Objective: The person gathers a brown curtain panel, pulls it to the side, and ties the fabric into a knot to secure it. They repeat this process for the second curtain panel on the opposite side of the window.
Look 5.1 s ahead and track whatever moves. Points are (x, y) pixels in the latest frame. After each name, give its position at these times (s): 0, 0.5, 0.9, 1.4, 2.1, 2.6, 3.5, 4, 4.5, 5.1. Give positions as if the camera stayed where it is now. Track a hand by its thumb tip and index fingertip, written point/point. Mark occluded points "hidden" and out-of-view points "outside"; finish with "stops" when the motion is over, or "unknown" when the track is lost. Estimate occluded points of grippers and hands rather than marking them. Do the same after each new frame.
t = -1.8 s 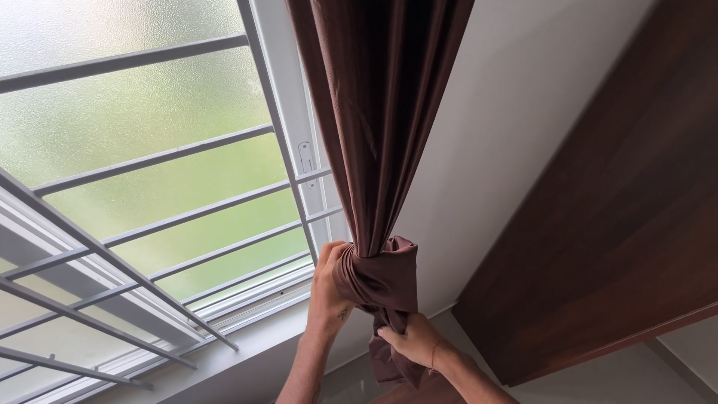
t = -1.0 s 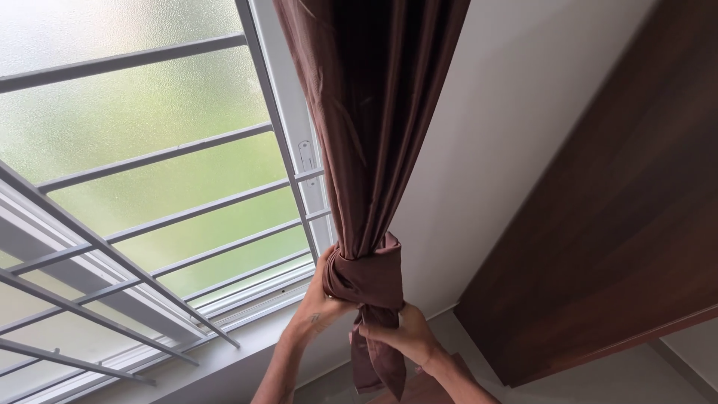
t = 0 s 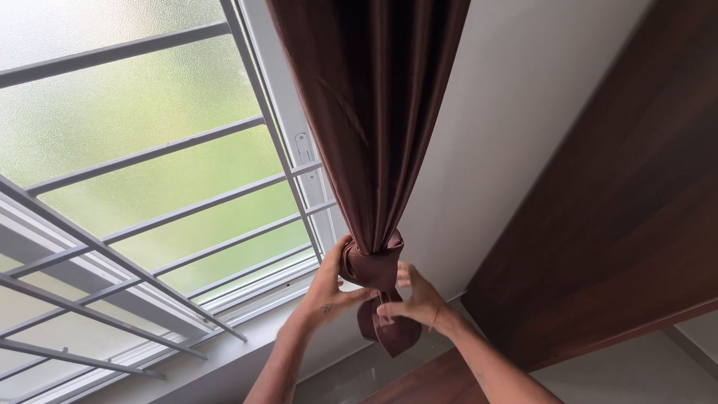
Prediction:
brown curtain panel: (372, 168) (371, 167) (373, 164) (379, 167) (380, 170) (387, 154) (413, 71) outside outside outside
left hand: (377, 300)/(350, 234) (383, 297)/(339, 230) (376, 293)/(348, 239) (369, 257)/(357, 229) (379, 272)/(363, 236) (350, 224)/(344, 200) (363, 72)/(338, 13) (494, 33)/outside (542, 30)/outside (490, 11)/outside
right hand: (380, 314)/(396, 273) (363, 285)/(380, 220) (372, 285)/(385, 231) (365, 284)/(379, 227) (368, 279)/(379, 251) (369, 259)/(381, 198) (534, 46)/(477, 34) outside unknown

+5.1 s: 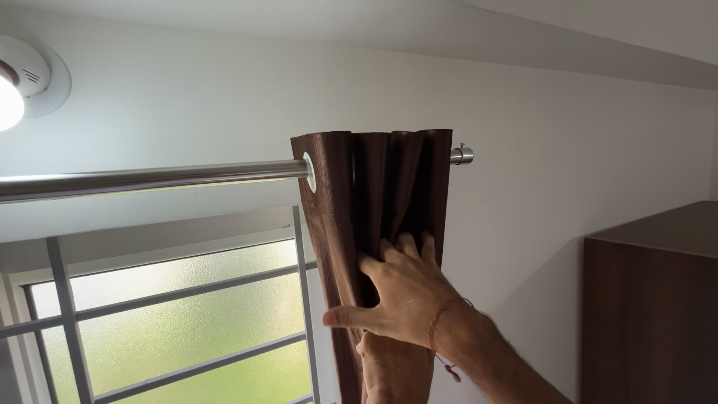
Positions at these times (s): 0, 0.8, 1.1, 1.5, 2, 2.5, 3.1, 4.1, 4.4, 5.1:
brown curtain panel: (370, 281) (390, 288) (376, 287) (370, 292) (358, 294) (371, 290) (374, 299) (363, 331) (371, 329) (359, 350)
left hand: (425, 339)/(404, 320) (331, 223)/(311, 250) (339, 215)/(273, 200) (339, 215)/(280, 188) (299, 208)/(237, 184) (349, 196)/(199, 174) (359, 224)/(324, 163) (316, 307)/(310, 296) (376, 400)/outside outside
right hand: (335, 314)/(368, 260) (432, 202)/(452, 202) (423, 186)/(451, 185) (422, 181)/(407, 182) (419, 187)/(409, 205) (402, 178)/(439, 175) (410, 189)/(421, 157) (411, 260)/(412, 242) (401, 352)/(411, 352) outside

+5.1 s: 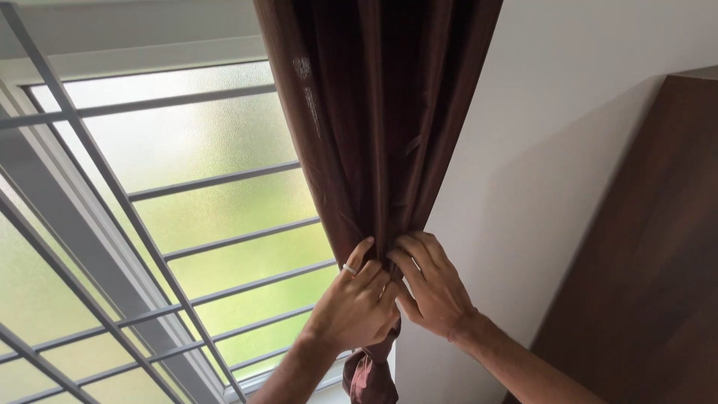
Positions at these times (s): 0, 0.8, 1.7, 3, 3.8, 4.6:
brown curtain panel: (379, 168) (390, 190) (269, 203) stops
left hand: (394, 304)/(380, 289) (391, 302)/(387, 297) outside unknown
right hand: (396, 279)/(395, 252) (401, 296)/(411, 302) outside outside unknown

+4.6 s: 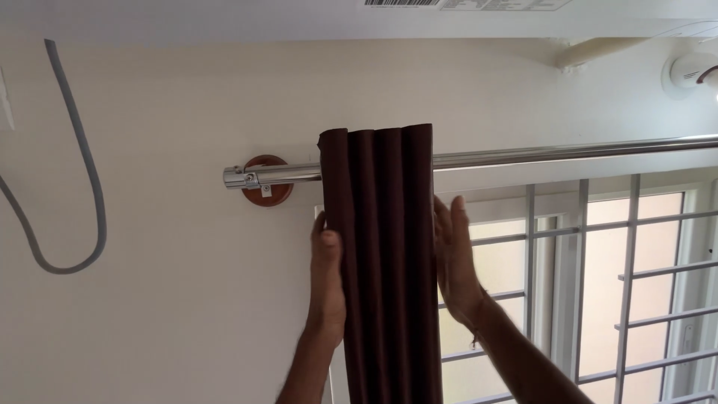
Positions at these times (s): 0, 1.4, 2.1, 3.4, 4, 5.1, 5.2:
brown curtain panel: (387, 275) (393, 301) (391, 302) (404, 343) (408, 375) outside outside
left hand: (329, 237)/(323, 215) (434, 291)/(371, 220) (422, 333)/(417, 340) (435, 403)/outside outside outside outside
right hand: (460, 206)/(418, 216) (435, 199)/(401, 204) (345, 297)/(358, 297) (365, 360)/(384, 375) outside outside outside

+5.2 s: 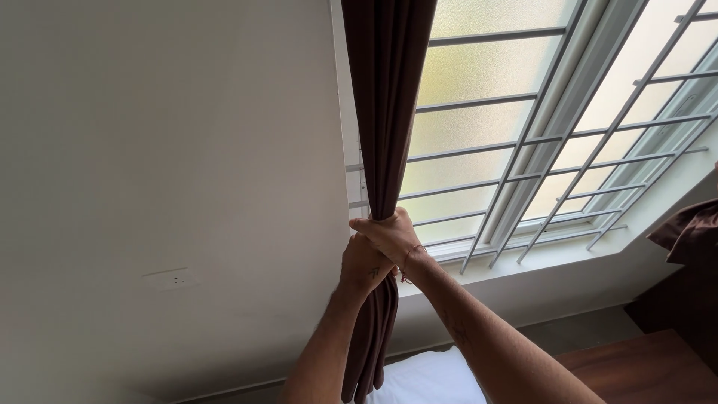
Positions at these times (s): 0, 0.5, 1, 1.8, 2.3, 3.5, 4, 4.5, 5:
brown curtain panel: (384, 180) (384, 198) (376, 192) (383, 139) (388, 108) (375, 156) (380, 179) (361, 194) (333, 214)
left hand: (402, 250)/(394, 258) (404, 281)/(391, 277) (400, 270)/(393, 270) (319, 168)/(303, 152) (378, 105)/(360, 90) (401, 264)/(404, 261) (415, 278)/(414, 306) (383, 267)/(382, 290) (348, 246)/(356, 273)
right hand: (354, 225)/(362, 236) (355, 264)/(362, 274) (361, 275)/(370, 266) (476, 173)/(458, 178) (450, 90)/(404, 106) (409, 276)/(405, 317) (460, 311)/(422, 322) (537, 318)/(506, 310) (622, 289)/(607, 276)

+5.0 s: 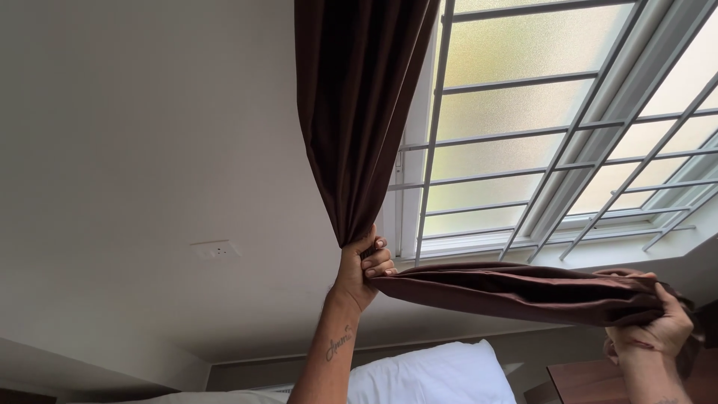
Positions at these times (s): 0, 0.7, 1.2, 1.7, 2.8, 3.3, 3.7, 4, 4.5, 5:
brown curtain panel: (359, 191) (407, 167) (401, 167) (375, 172) (436, 176) (415, 180) (415, 179) (416, 180) (415, 189) (415, 195)
left hand: (369, 221)/(375, 247) (414, 257)/(405, 283) (406, 268)/(395, 289) (368, 251)/(362, 251) (406, 267)/(407, 238) unknown
right hand: (666, 288)/(649, 273) (523, 183)/(529, 186) (405, 206)/(400, 214) (410, 191)/(408, 221) (421, 213)/(412, 224) (441, 217)/(415, 247) (429, 265)/(413, 229) (422, 264)/(415, 226) (441, 271)/(428, 238) (480, 268)/(457, 245)

